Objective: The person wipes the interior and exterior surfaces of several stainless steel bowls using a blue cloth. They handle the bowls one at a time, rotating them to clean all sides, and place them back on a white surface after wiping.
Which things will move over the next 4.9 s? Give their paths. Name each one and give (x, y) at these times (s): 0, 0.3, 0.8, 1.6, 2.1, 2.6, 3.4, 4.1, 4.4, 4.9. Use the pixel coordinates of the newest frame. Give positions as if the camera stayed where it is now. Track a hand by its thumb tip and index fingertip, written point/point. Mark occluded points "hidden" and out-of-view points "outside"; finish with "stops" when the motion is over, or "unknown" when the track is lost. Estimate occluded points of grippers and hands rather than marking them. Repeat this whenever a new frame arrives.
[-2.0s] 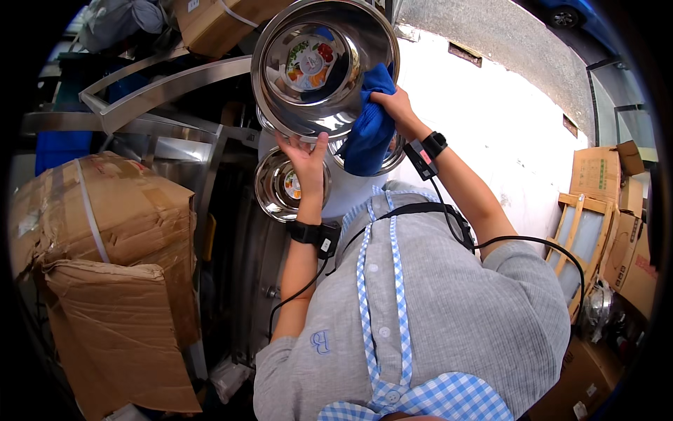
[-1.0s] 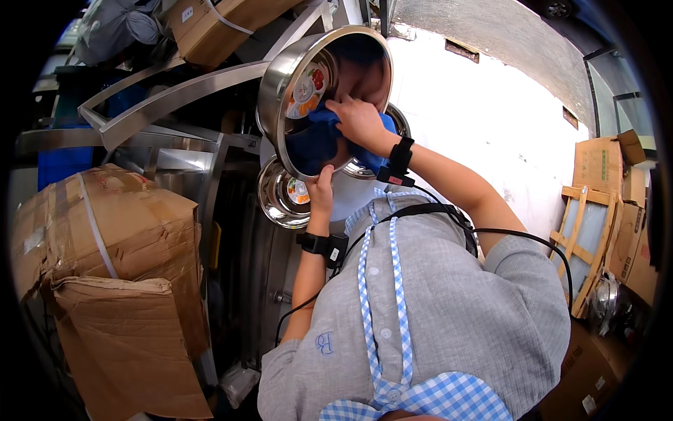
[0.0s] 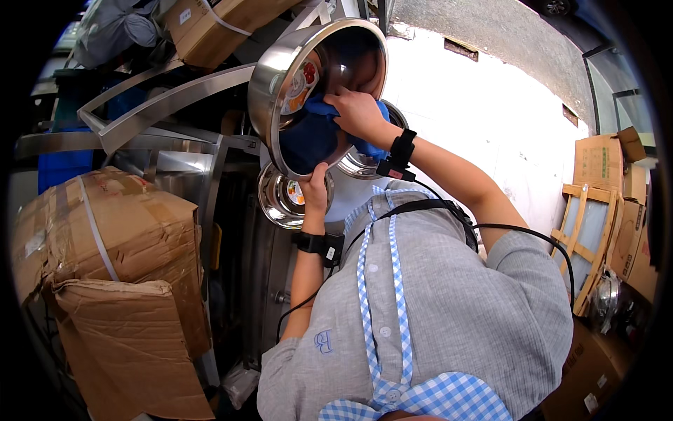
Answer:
deep stainless steel bowl: (318, 97) (318, 94) (316, 92) (309, 101) (309, 86) (285, 102) (319, 99) (315, 97) (305, 98) (293, 90)
blue cloth: (347, 121) (321, 149) (337, 147) (373, 123) (367, 119) (357, 135) (362, 138) (334, 136) (338, 127) (338, 127)
left hand: (321, 163)/(324, 167) (318, 160)/(323, 162) (318, 159)/(311, 148) (301, 170)/(297, 170) (318, 170)/(304, 148) (307, 168)/(310, 164) (324, 171)/(322, 167) (318, 170)/(320, 174) (306, 167)/(309, 173) (303, 160)/(301, 158)
right hand: (335, 119)/(327, 101) (314, 141)/(303, 122) (322, 155)/(309, 133) (361, 103)/(363, 94) (360, 99)/(361, 99) (346, 110)/(368, 95) (304, 160)/(293, 138) (333, 136)/(328, 121) (343, 139)/(335, 119) (338, 135)/(336, 116)

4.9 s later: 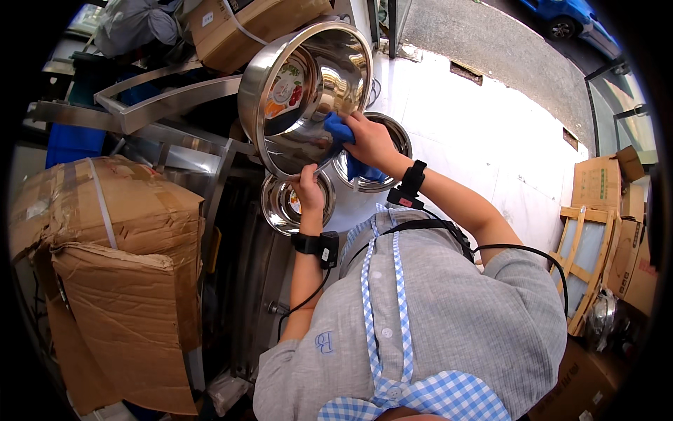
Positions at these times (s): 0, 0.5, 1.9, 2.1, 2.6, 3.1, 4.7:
deep stainless steel bowl: (305, 99) (310, 111) (339, 107) (331, 106) (325, 105) (319, 110) (321, 102)
blue cloth: (345, 137) (359, 121) (345, 161) (342, 133) (340, 126) (341, 120) (364, 110)
left hand: (309, 166)/(308, 164) (307, 173)/(300, 174) (326, 173)/(324, 168) (320, 177)/(316, 167) (320, 177)/(319, 173) (312, 176)/(305, 169) (318, 171)/(317, 172)
right hand: (344, 145)/(343, 126) (360, 127)/(363, 105) (309, 156)/(306, 136) (335, 130)/(335, 110) (334, 128)/(330, 110) (347, 124)/(344, 108) (333, 105)/(338, 91)

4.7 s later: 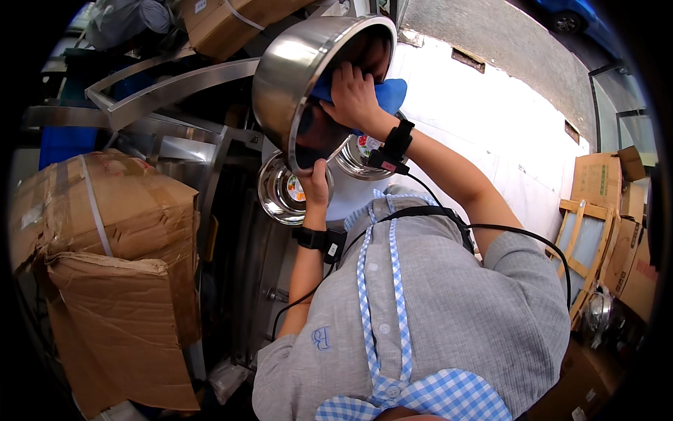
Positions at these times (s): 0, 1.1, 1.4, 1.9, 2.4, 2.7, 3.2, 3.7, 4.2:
deep stainless steel bowl: (322, 86) (304, 90) (319, 89) (291, 114) (323, 133) (335, 134) (383, 124) (383, 120) (384, 114)
blue cloth: (368, 95) (345, 117) (319, 152) (395, 109) (403, 129) (410, 131) (462, 126) (466, 173) (444, 131)
left hand: (318, 158)/(317, 159) (304, 160)/(304, 155) (309, 161)/(300, 151) (291, 177)/(289, 174) (298, 191)/(279, 169) (289, 171)/(279, 158) (319, 153)/(314, 135) (327, 110)/(343, 107) (352, 114)/(358, 107)
right hand: (335, 89)/(341, 75) (326, 100)/(330, 87) (320, 144)/(307, 132) (385, 85)/(393, 72) (382, 112)/(377, 97) (395, 110)/(388, 93) (450, 120)/(448, 98) (466, 142)/(483, 130) (381, 153)/(400, 131)

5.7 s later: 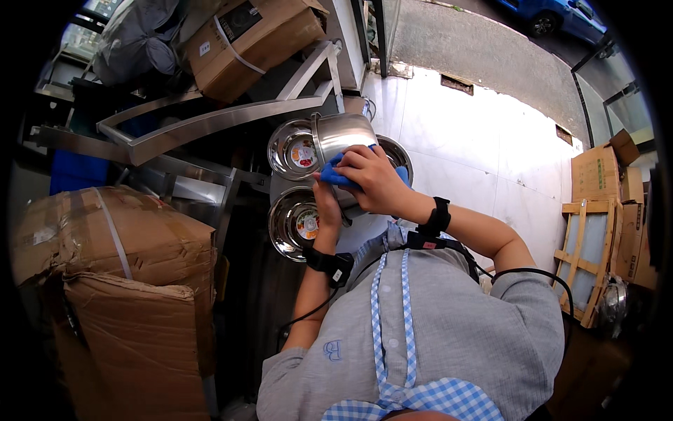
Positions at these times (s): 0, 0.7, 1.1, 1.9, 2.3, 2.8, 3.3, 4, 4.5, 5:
deep stainless steel bowl: (347, 156) (358, 169) (363, 163) (354, 166) (352, 162) (329, 155) (319, 147) (327, 144) (312, 139) (313, 147)
blue cloth: (342, 172) (343, 152) (373, 155) (395, 153) (396, 128) (353, 139) (366, 158) (370, 164) (379, 143) (395, 159)
left hand: (309, 175)/(338, 172) (331, 184)/(336, 198) (336, 187)/(339, 193) (328, 188)/(333, 195) (309, 187)/(327, 193) (282, 172)/(306, 158) (265, 177)/(286, 156) (275, 182)/(293, 163) (272, 184)/(286, 169) (273, 197)/(270, 178)
right hand: (347, 183)/(340, 172) (357, 155)/(344, 147) (361, 173)/(344, 167) (351, 115)/(346, 104) (355, 99)/(351, 90) (336, 182)/(319, 174) (364, 179)/(355, 169) (352, 197)/(339, 194) (374, 149)/(379, 131) (386, 108)/(387, 99)

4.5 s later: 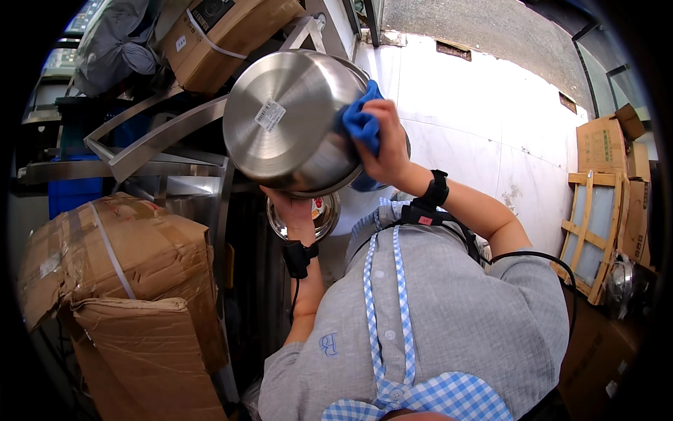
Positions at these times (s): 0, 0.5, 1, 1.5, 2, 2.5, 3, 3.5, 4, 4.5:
deep stainless steel bowl: (298, 122) (300, 130) (308, 137) (318, 143) (334, 150) (336, 151) (342, 149) (325, 138) (310, 130) (312, 133)
blue cloth: (363, 124) (384, 138) (357, 100) (397, 134) (364, 99) (379, 108) (386, 132) (378, 121) (372, 133) (382, 136)
left hand: (260, 173)/(274, 156) (263, 187)/(260, 167) (238, 187)/(258, 158) (236, 192)/(258, 162) (279, 178)/(297, 176) (290, 174)/(303, 182) (301, 171)/(313, 175) (275, 166)/(299, 154) (251, 172)/(272, 147) (252, 177)/(270, 151)
right hand: (359, 130)/(361, 111) (369, 84)/(369, 74) (350, 121)/(345, 95) (371, 87)/(365, 78) (357, 105)/(352, 89) (354, 97)/(351, 85) (350, 93)/(347, 84) (350, 86)/(353, 73) (346, 108)/(349, 86) (364, 103)/(369, 90)

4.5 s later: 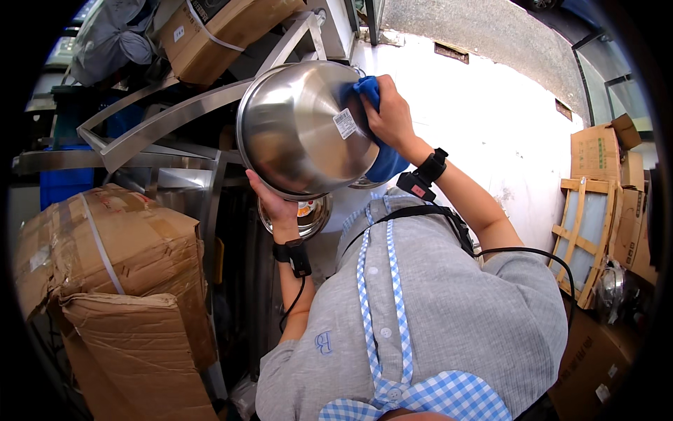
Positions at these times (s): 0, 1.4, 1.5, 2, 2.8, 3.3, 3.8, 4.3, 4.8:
deep stainless steel bowl: (307, 129) (379, 146) (379, 148) (367, 145) (354, 149) stops
blue cloth: (379, 135) (441, 170) (440, 177) (423, 182) (403, 192) (360, 202) (339, 203) (323, 208) (347, 194)
shiny stainless steel bowl: (297, 213) (297, 213) (297, 213) (297, 213) (297, 213) (297, 213) (290, 203) (293, 206) (295, 175)
left hand: (245, 171)/(264, 146) (376, 167)/(369, 164) (378, 170)/(370, 167) (380, 178)/(369, 179) (374, 188)/(374, 179) (336, 221)/(326, 214) (322, 228)/(321, 223) (289, 230)/(286, 225) (286, 220)/(302, 212)
right hand: (361, 101)/(367, 88) (433, 148)/(432, 135) (432, 155)/(430, 142) (414, 171)/(409, 155) (386, 189)/(378, 175) (348, 209)/(335, 202) (336, 214)/(314, 198) (320, 207)/(306, 203) (351, 184)/(334, 185)

